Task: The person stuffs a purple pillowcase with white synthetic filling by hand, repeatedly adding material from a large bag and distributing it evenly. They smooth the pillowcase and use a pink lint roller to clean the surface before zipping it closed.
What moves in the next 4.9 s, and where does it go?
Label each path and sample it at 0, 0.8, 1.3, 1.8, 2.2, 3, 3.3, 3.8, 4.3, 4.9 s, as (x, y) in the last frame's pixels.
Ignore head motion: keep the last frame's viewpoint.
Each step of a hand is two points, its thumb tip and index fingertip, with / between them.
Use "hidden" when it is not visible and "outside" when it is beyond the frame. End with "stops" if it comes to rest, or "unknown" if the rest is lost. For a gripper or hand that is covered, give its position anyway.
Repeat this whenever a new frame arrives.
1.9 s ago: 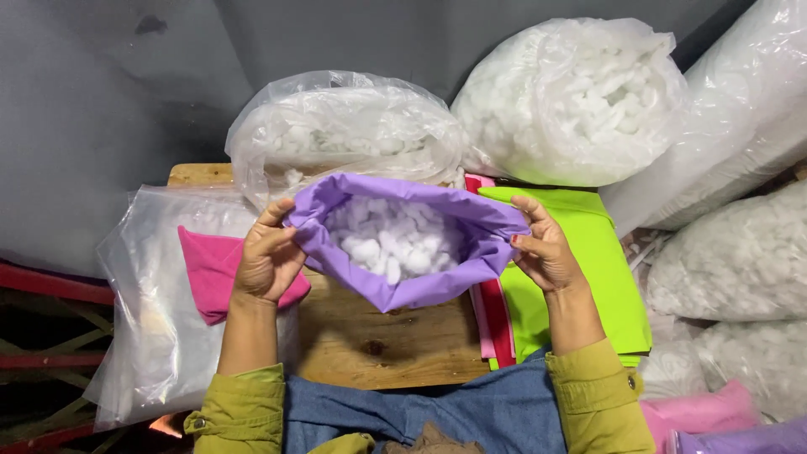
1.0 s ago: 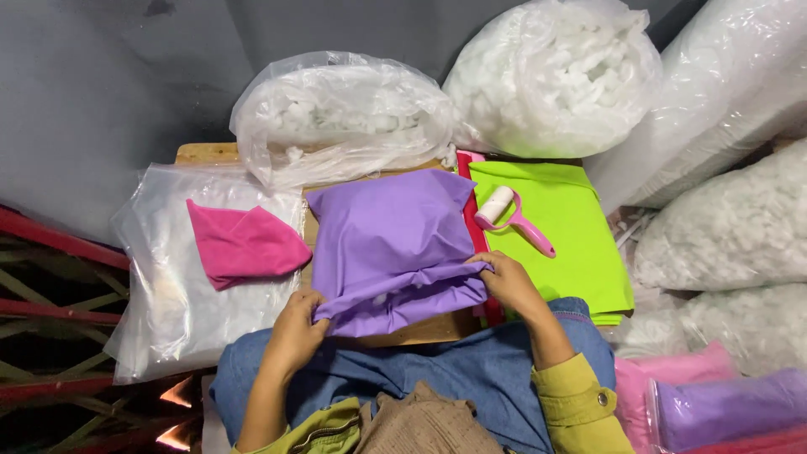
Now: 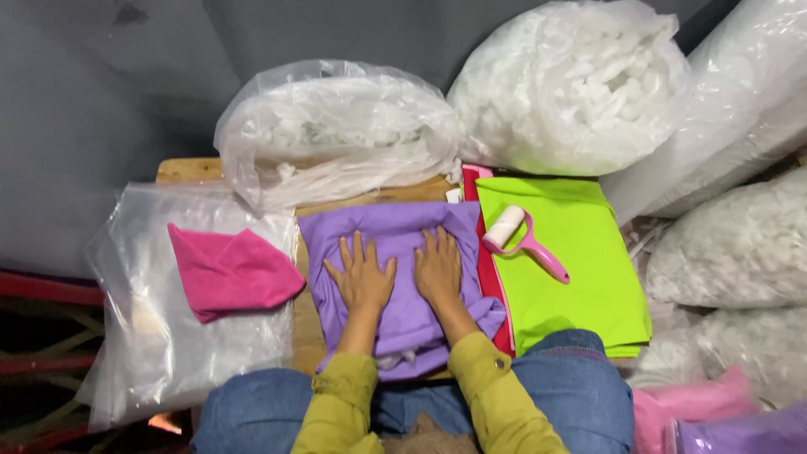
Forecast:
purple pillowcase: (398, 285) (398, 287) (397, 279) (397, 289) (393, 281) (398, 278) (396, 278) (402, 284) (400, 259) (437, 268)
left hand: (392, 257)/(373, 242) (376, 238)/(365, 221) (396, 256)/(392, 240) (368, 256)/(360, 248) (354, 234)/(345, 223) (357, 250)/(348, 238) (357, 258)/(344, 243) (354, 243)/(345, 234) (340, 323)/(336, 315) (293, 182)/(281, 187)
right hand: (416, 248)/(423, 229) (416, 233)/(423, 211) (412, 239)/(409, 222) (422, 245)/(428, 232) (432, 229)/(426, 215) (442, 247)/(441, 224) (429, 244)/(423, 228) (447, 223)/(442, 212) (504, 239)/(506, 240) (620, 192)/(612, 172)

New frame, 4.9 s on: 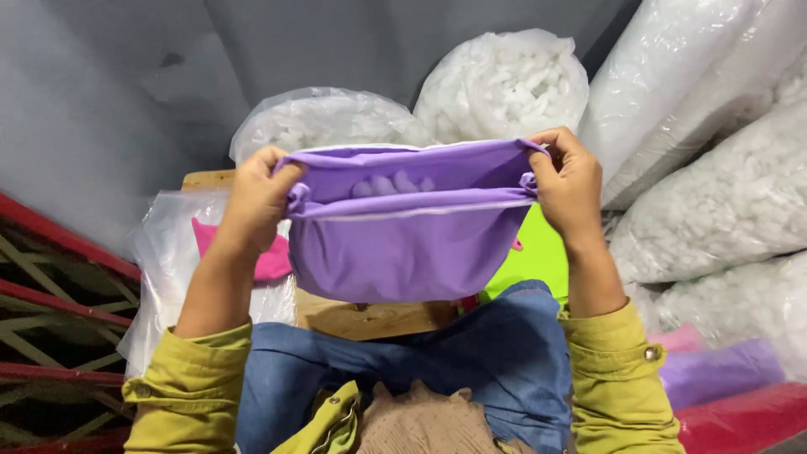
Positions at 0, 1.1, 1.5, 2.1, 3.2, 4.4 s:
purple pillowcase: (409, 222) (378, 258) (377, 261) (378, 279) (374, 282) (376, 270)
left hand: (304, 163)/(295, 168) (369, 256)/(368, 245) (367, 231)/(359, 215) (342, 235)/(329, 227) (346, 244)/(334, 233) (368, 233)/(359, 215)
right hand: (531, 157)/(523, 144) (397, 259)/(388, 244) (379, 225)/(374, 212) (400, 218)/(409, 208) (396, 229)/(405, 212) (382, 231)/(383, 213)

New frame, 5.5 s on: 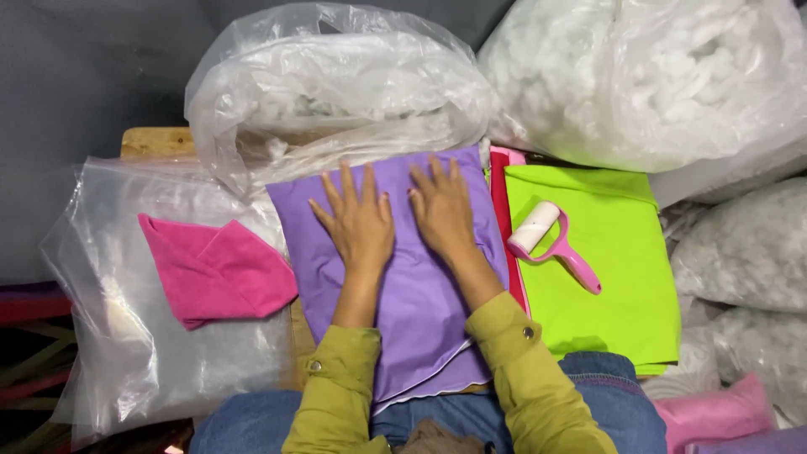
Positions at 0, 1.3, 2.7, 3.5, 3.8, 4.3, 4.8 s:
purple pillowcase: (393, 272) (445, 270) (445, 247) (441, 223) (442, 205) (432, 211) (431, 227)
left hand: (386, 197)/(368, 167) (261, 284)/(264, 256) (366, 249)/(377, 255) (347, 201)/(354, 190) (354, 236)/(356, 229) (369, 244)/(372, 251) (337, 199)/(340, 198)
right hand: (412, 193)/(413, 169) (652, 235)/(619, 221) (558, 225)/(555, 202) (548, 201)/(541, 202) (556, 205)/(549, 206) (538, 210)/(532, 196) (529, 218)/(528, 204)

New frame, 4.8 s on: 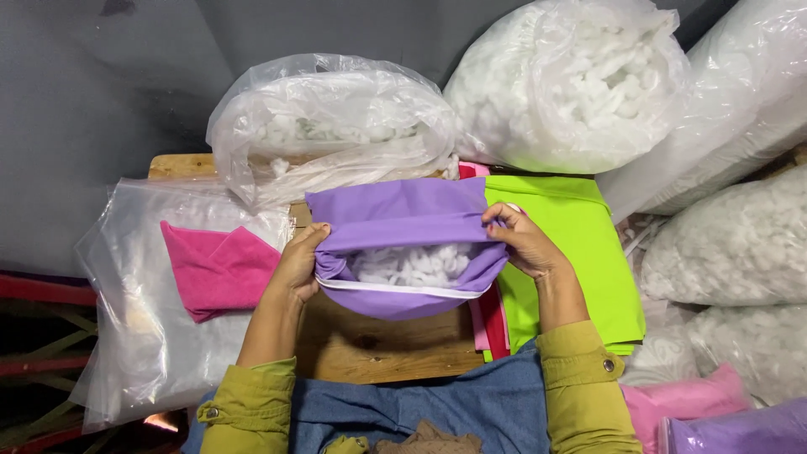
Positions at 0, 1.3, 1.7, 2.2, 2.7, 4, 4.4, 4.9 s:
purple pillowcase: (406, 247) (389, 237) (381, 246) (381, 255) (370, 243) stops
handful of white filling: hidden hidden hidden hidden hidden (642, 62) (656, 35) (579, 83)
left hand: (323, 230)/(325, 229) (331, 262)/(329, 257) (346, 258)/(353, 255) (376, 238)/(365, 224) (598, 92)/(602, 81) (590, 88)/(592, 91) (601, 82)/(618, 72) (543, 119)/(557, 110)
right hand: (487, 230)/(486, 219) (488, 232)/(476, 220) (472, 240)/(467, 238) (453, 245)/(454, 214) (597, 123)/(612, 83) (638, 100)/(655, 66) (664, 82)/(677, 43) (585, 127)/(586, 94)

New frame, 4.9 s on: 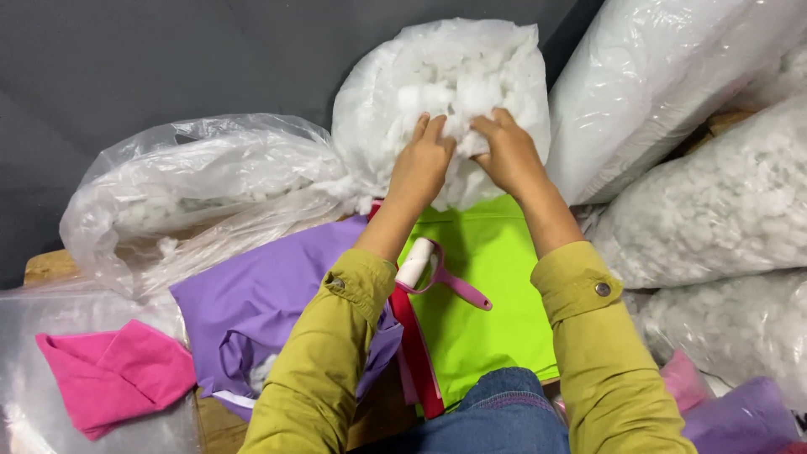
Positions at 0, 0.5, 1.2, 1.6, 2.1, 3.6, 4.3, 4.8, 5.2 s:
handful of white filling: (462, 116) (481, 93) (494, 69) (473, 113) (467, 127) (292, 373) hidden hidden hidden
handful of white filling: hidden hidden hidden hidden hidden hidden (489, 92) (487, 120) (509, 96)
left hand: (436, 156)/(447, 145) (436, 109)/(440, 102) (473, 97)/(481, 88) (452, 142)/(463, 112) (453, 166)/(455, 150) (309, 402)/(293, 352) (454, 152)/(481, 116) (471, 144)/(485, 98) (475, 96)/(478, 90)
right hand: (479, 158)/(471, 126) (503, 115)/(488, 80) (516, 101)/(505, 62) (492, 143)/(481, 90) (491, 170)/(476, 143) (321, 375)/(319, 379) (484, 129)/(483, 115) (486, 172)/(502, 93) (536, 120)/(522, 88)

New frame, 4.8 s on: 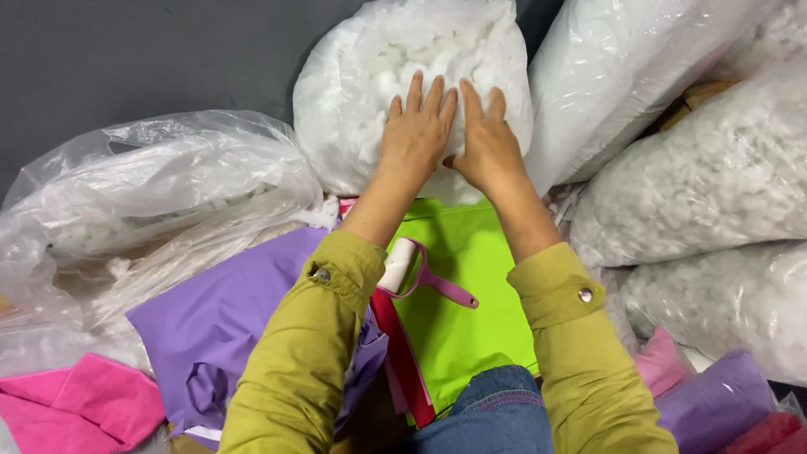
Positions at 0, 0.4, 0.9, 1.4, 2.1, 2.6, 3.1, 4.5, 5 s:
purple pillowcase: (240, 330) (240, 330) (240, 330) (240, 330) (240, 330) (240, 330) (240, 330) (240, 330) (254, 354)
handful of white filling: (454, 111) (474, 86) (462, 140) (468, 101) (478, 102) (332, 354) (310, 377) (331, 364) (315, 377)
left hand: (439, 137)/(450, 88) (438, 88)/(440, 82) (440, 208)/(455, 158) (445, 125)/(454, 85) (440, 110)/(455, 89) (299, 361)/(312, 350) (284, 381)/(292, 370) (311, 379)/(310, 376) (308, 416)/(281, 363)
right hand: (456, 167)/(467, 82) (503, 111)/(486, 79) (469, 209)/(488, 145) (474, 142)/(482, 58) (487, 110)/(490, 90) (361, 361)/(337, 346) (335, 390)/(306, 336) (360, 369)/(346, 345) (361, 384)/(316, 337)

